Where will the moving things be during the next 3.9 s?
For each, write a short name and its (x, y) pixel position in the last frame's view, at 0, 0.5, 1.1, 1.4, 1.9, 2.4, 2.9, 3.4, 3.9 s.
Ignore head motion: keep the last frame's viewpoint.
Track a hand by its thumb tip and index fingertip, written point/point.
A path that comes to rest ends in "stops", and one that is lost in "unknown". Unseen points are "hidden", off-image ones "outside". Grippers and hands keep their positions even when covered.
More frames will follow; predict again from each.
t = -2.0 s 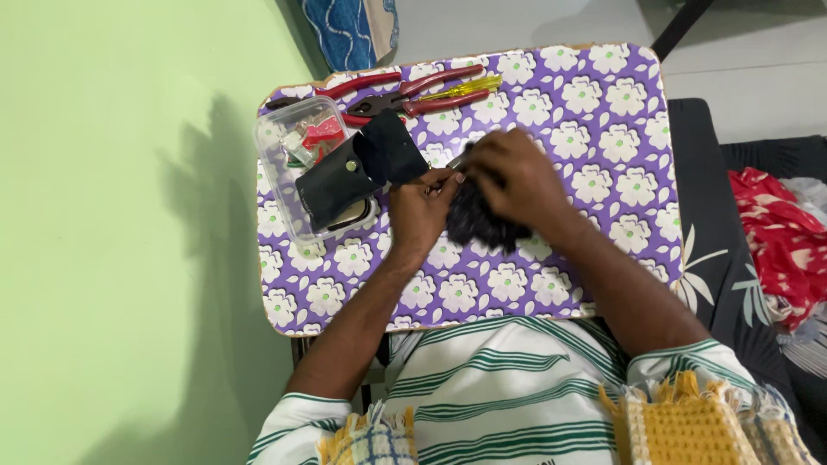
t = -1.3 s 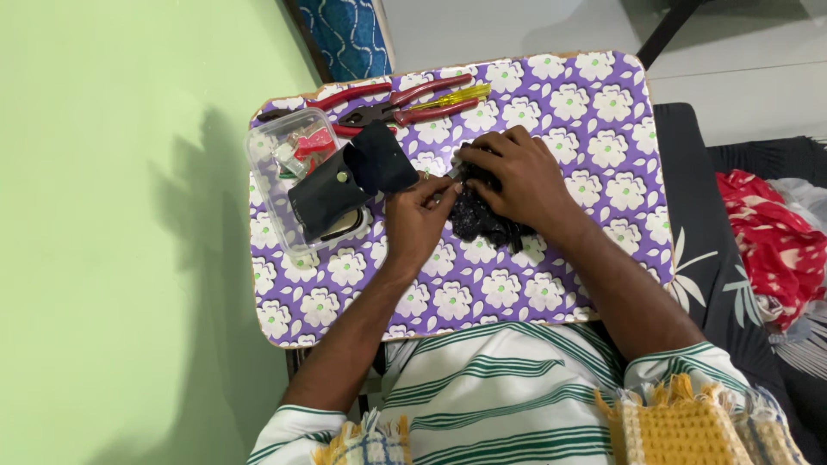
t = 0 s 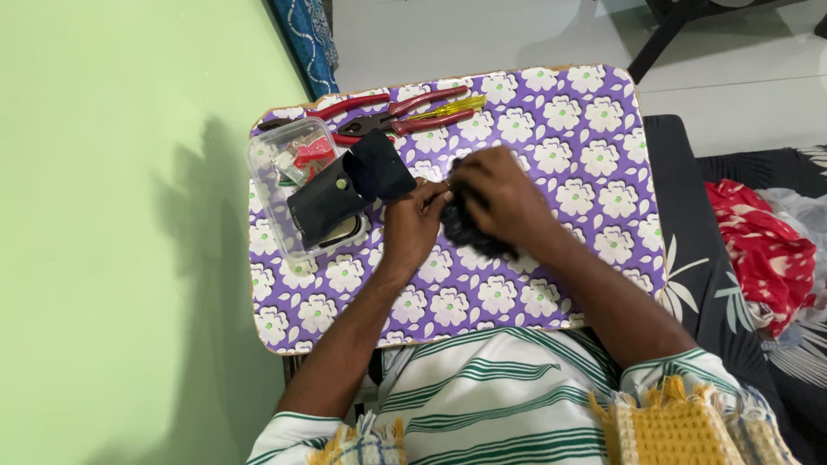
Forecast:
black cloth: (473, 226) (466, 231) (471, 228) (480, 218) (477, 224) (492, 205) (488, 196) (478, 208) (473, 217)
metal socket wrench with thin handle: (443, 187) (445, 186) (448, 184) (449, 183) (451, 182) (433, 171) (446, 176) stops
left hand: (448, 195)/(446, 189) (445, 193)/(444, 185) (448, 197)/(447, 187) (450, 194)/(446, 184) (457, 192)/(447, 179) (443, 181)/(437, 168) (449, 187)/(446, 173) stops
right hand: (471, 192)/(460, 174) (464, 205)/(449, 183) (469, 195)/(454, 173) (478, 181)/(468, 165) (463, 194)/(461, 171) (482, 168)/(483, 147) (489, 157)/(493, 149) (475, 169)/(481, 150) (467, 198)/(461, 175)

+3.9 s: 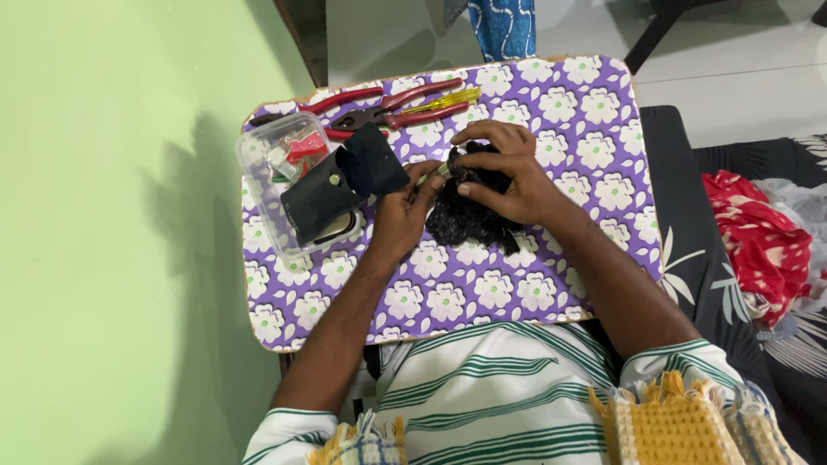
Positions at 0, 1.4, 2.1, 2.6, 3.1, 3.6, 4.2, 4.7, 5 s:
black cloth: (470, 211) (462, 216) (462, 228) (467, 207) (472, 214) (465, 224) (465, 221) (479, 205) (474, 215)
left hand: (439, 180)/(441, 169) (419, 169)/(429, 173) (432, 180)/(444, 198) (429, 173)/(436, 182) (453, 186)/(450, 169) (421, 172)/(440, 186) (441, 181)/(444, 189) (447, 187)/(451, 178) (453, 187)/(455, 180)
right hand: (464, 191)/(458, 167) (454, 195)/(450, 165) (444, 196)/(443, 177) (460, 174)/(458, 154) (470, 170)/(463, 152) (469, 207)/(458, 189) (458, 191)/(450, 162) (478, 167)/(472, 149) (470, 177)/(463, 158)

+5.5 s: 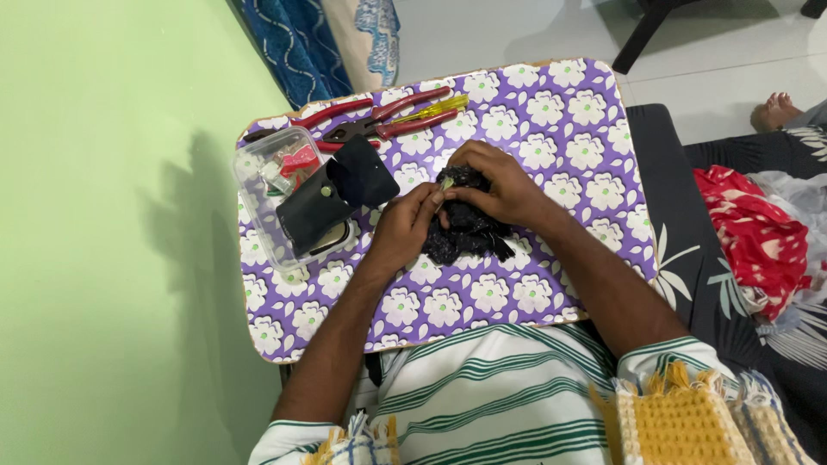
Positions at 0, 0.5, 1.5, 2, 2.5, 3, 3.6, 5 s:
metal socket wrench with thin handle: (445, 186) (442, 185) (410, 189) (417, 192) (426, 188) (423, 186) (417, 189) (424, 189)
left hand: (441, 193)/(450, 198) (441, 195)/(446, 194) (430, 188)/(426, 176) (434, 195)/(426, 185) (436, 196)/(426, 181) (434, 194)/(423, 181) (429, 194)/(420, 179) (437, 195)/(430, 182)
right hand: (447, 200)/(450, 177) (455, 198)/(450, 168) (452, 182)/(442, 149) (442, 202)/(426, 178) (451, 188)/(452, 168) (451, 181)/(450, 168) (434, 201)/(432, 169) (446, 187)/(448, 171)

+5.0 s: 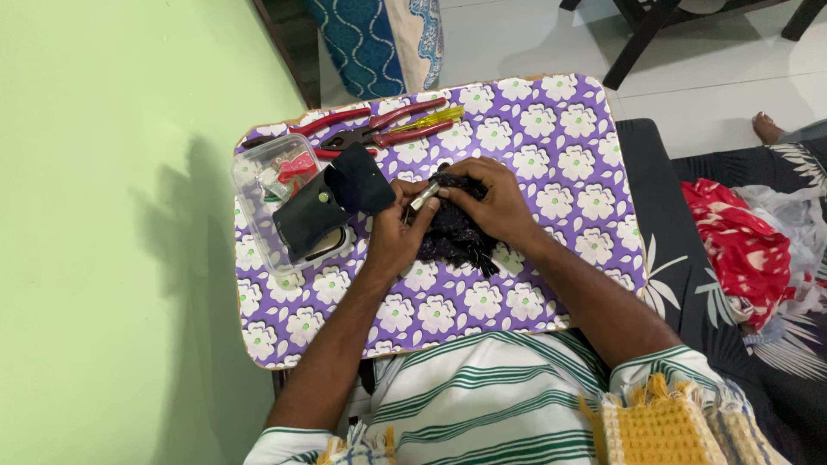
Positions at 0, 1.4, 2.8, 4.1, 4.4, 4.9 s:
black cloth: (456, 229) (466, 196) (454, 193) stops
metal socket wrench with thin handle: (423, 196) (404, 174) (440, 170) stops
left hand: (436, 202)/(429, 190) (403, 179)/(419, 194) (425, 197)/(425, 174) (442, 237)/(427, 176) (420, 191)/(425, 174) (421, 191)/(427, 175)
right hand: (445, 195)/(447, 178) (485, 143)/(488, 129) (491, 146)/(498, 133) (476, 163)/(487, 149) (483, 154)/(485, 145) (491, 146)/(494, 139)

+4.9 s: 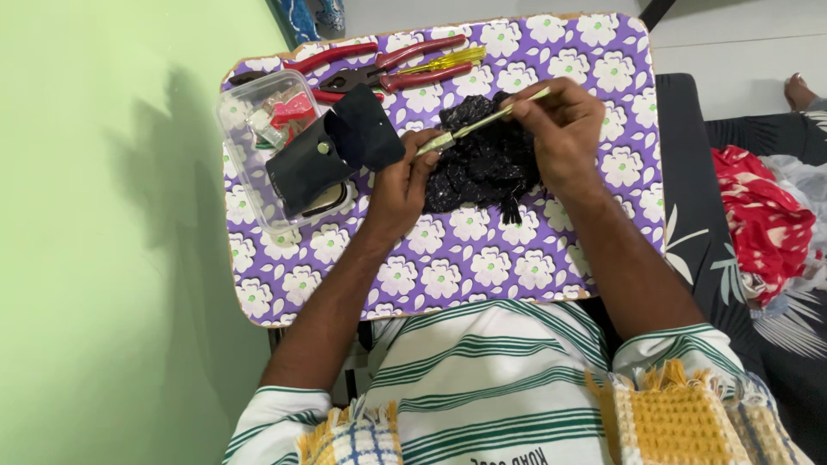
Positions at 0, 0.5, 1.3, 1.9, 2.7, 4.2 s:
metal socket wrench with thin handle: (463, 132) (451, 126) (478, 36) (479, 31) (480, 42) (451, 67)
left hand: (435, 152)/(442, 135) (426, 151)/(435, 141) (473, 188)/(445, 146) (427, 182)/(436, 182) (350, 186)/(306, 115) (361, 194)/(314, 104)
right hand: (515, 104)/(519, 97) (480, 134)/(479, 110) (507, 39)/(505, 28) (496, 31)/(503, 17) (524, 40)/(520, 25) (557, 2)/outside

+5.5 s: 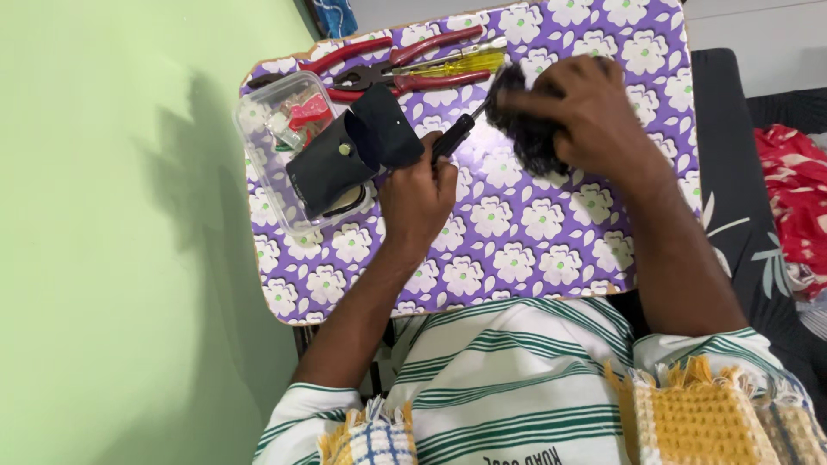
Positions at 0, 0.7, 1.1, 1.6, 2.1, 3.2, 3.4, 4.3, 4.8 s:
black cloth: (530, 123) (504, 153) (524, 147) (520, 152) (540, 150) (527, 168) (491, 175) (501, 177) (494, 182)
black-handled screwdriver: (459, 129) (460, 149) (474, 148) (478, 153) (488, 157) (481, 155) (471, 162) stops
left hand: (443, 162)/(438, 139) (463, 161)/(450, 139) (472, 170)/(463, 141) (476, 177)/(470, 147) (477, 181)/(477, 148) (479, 178)/(466, 153) (464, 190)/(467, 149) (472, 182)/(466, 150) (473, 183)/(467, 150)
right hand: (563, 130)/(514, 107) (489, 162)/(478, 125) (520, 141)/(511, 111) (518, 140)/(506, 117) (541, 132)/(531, 104) (520, 144)/(514, 112) (497, 153)/(489, 126) (501, 166)/(491, 138) (502, 163)/(486, 140)

